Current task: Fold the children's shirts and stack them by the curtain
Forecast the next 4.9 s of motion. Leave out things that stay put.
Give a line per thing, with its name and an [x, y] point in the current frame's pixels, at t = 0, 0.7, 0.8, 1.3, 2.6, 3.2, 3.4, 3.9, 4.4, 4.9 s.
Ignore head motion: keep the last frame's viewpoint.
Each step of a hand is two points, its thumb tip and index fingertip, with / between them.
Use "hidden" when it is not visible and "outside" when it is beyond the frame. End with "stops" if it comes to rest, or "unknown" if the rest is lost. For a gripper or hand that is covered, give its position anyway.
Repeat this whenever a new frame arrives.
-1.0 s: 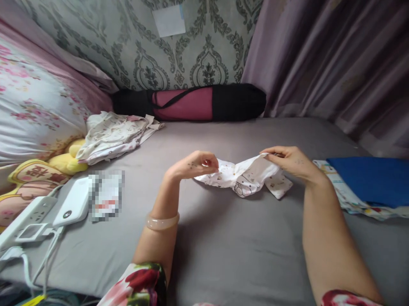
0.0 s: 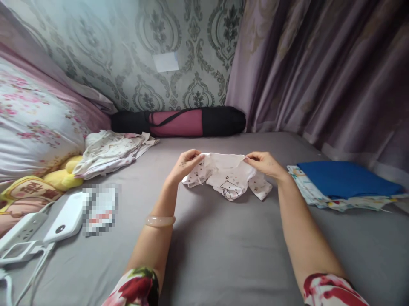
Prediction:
white printed baby shirt with ties: [225, 173] [214, 148] [214, 146] [211, 162] [217, 157] [217, 173] [217, 158] [216, 148] [219, 233] [215, 207]
left hand: [206, 155]/[203, 160] [180, 113]/[181, 114] [180, 111]/[180, 113] [179, 134]/[176, 138] [185, 126]/[182, 130] [179, 126]/[180, 132] [189, 124]/[186, 127] [170, 117]/[173, 118] [174, 160]/[175, 165] [189, 172]/[189, 174]
right hand: [243, 159]/[243, 160] [240, 126]/[240, 126] [241, 120]/[241, 121] [251, 137]/[250, 137] [244, 122]/[245, 125] [258, 125]/[253, 129] [250, 116]/[248, 119] [258, 112]/[251, 114] [258, 152]/[251, 157] [230, 170]/[231, 173]

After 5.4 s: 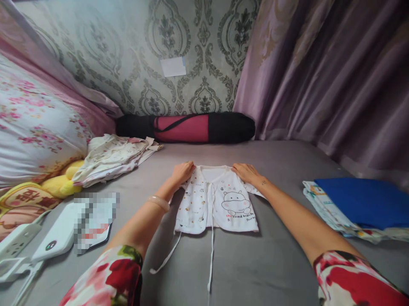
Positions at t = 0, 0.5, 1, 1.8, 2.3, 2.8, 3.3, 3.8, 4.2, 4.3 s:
white printed baby shirt with ties: [215, 200] [214, 193] [214, 192] stops
left hand: [195, 167]/[193, 169] [198, 164]/[197, 164] [198, 162]/[196, 159] [227, 184]/[231, 179] [240, 175]/[239, 173] [241, 184]/[239, 173] [243, 178]/[243, 171] [242, 181]/[241, 170] stops
right hand: [232, 169]/[234, 172] [226, 163]/[226, 163] [235, 157]/[234, 161] [268, 185]/[268, 183] [278, 172]/[276, 168] [279, 176]/[277, 171] [279, 177]/[280, 174] [246, 180]/[243, 172] [256, 179]/[255, 171] [257, 181]/[256, 172]

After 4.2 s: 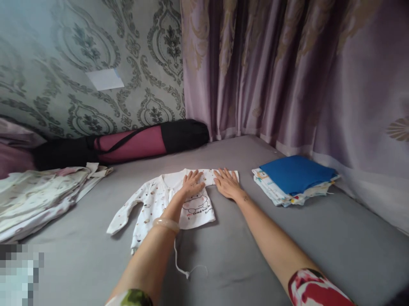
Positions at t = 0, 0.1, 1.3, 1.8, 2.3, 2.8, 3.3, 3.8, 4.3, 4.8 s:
left hand: [203, 184]/[202, 173] [202, 186]/[202, 174] [125, 216]/[118, 220] [121, 210]/[117, 207] [122, 201]/[121, 205] [106, 199]/[101, 203] [101, 199]/[100, 201] [120, 192]/[123, 187] [129, 199]/[126, 193] [117, 203]/[113, 199]
right hand: [215, 179]/[214, 171] [216, 180]/[215, 172] [203, 175]/[202, 172] [154, 184]/[149, 181] [151, 184]/[148, 183] [152, 188]/[149, 181] [154, 190]/[145, 184] [153, 190]/[145, 184] [153, 191]/[145, 185] [155, 182]/[149, 176]

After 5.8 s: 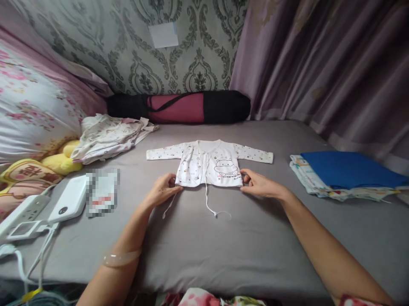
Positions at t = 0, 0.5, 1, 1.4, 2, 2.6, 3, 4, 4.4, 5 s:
left hand: [182, 187]/[179, 183] [179, 182]/[179, 178] [173, 182]/[175, 175] [180, 181]/[185, 174] [198, 179]/[197, 177] [192, 178]/[196, 176] [195, 175]/[198, 175] [203, 177]/[204, 172] [201, 173]/[202, 174] [203, 174]/[204, 175]
right hand: [241, 189]/[238, 174] [241, 183]/[240, 173] [245, 184]/[240, 175] [239, 179]/[238, 181] [206, 173]/[208, 167] [208, 175]/[203, 173] [208, 173]/[206, 175] [219, 141]/[213, 156] [225, 153]/[228, 154] [205, 156]/[208, 156]

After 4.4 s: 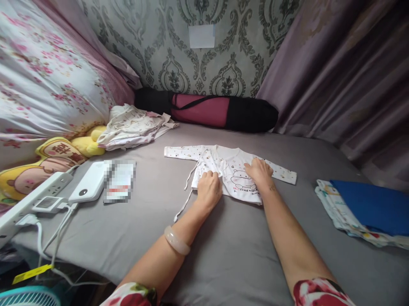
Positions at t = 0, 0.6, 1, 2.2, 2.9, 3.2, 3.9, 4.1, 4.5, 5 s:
left hand: [217, 181]/[217, 181] [219, 181]/[220, 182] [221, 182]/[222, 184] [217, 192]/[218, 193] [222, 196]/[225, 195] [224, 204]/[223, 207] [222, 191]/[222, 190] [221, 190]/[222, 190] [200, 185]/[191, 185] [188, 191]/[188, 192]
right hand: [244, 163]/[247, 165] [223, 162]/[225, 163] [218, 159]/[222, 160] [222, 184]/[225, 181] [224, 178]/[220, 180] unknown

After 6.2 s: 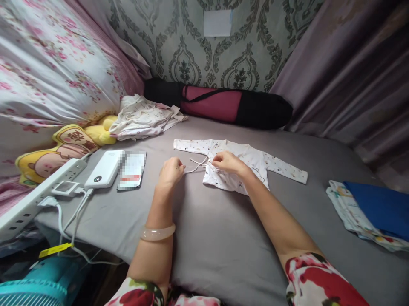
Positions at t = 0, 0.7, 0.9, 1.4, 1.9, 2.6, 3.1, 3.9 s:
left hand: [183, 166]/[183, 168] [214, 158]/[217, 160] [208, 160]/[214, 156] [209, 167]/[209, 170] [212, 163]/[209, 171] [209, 165]/[208, 170] [209, 165]/[207, 170] [201, 166]/[204, 167]

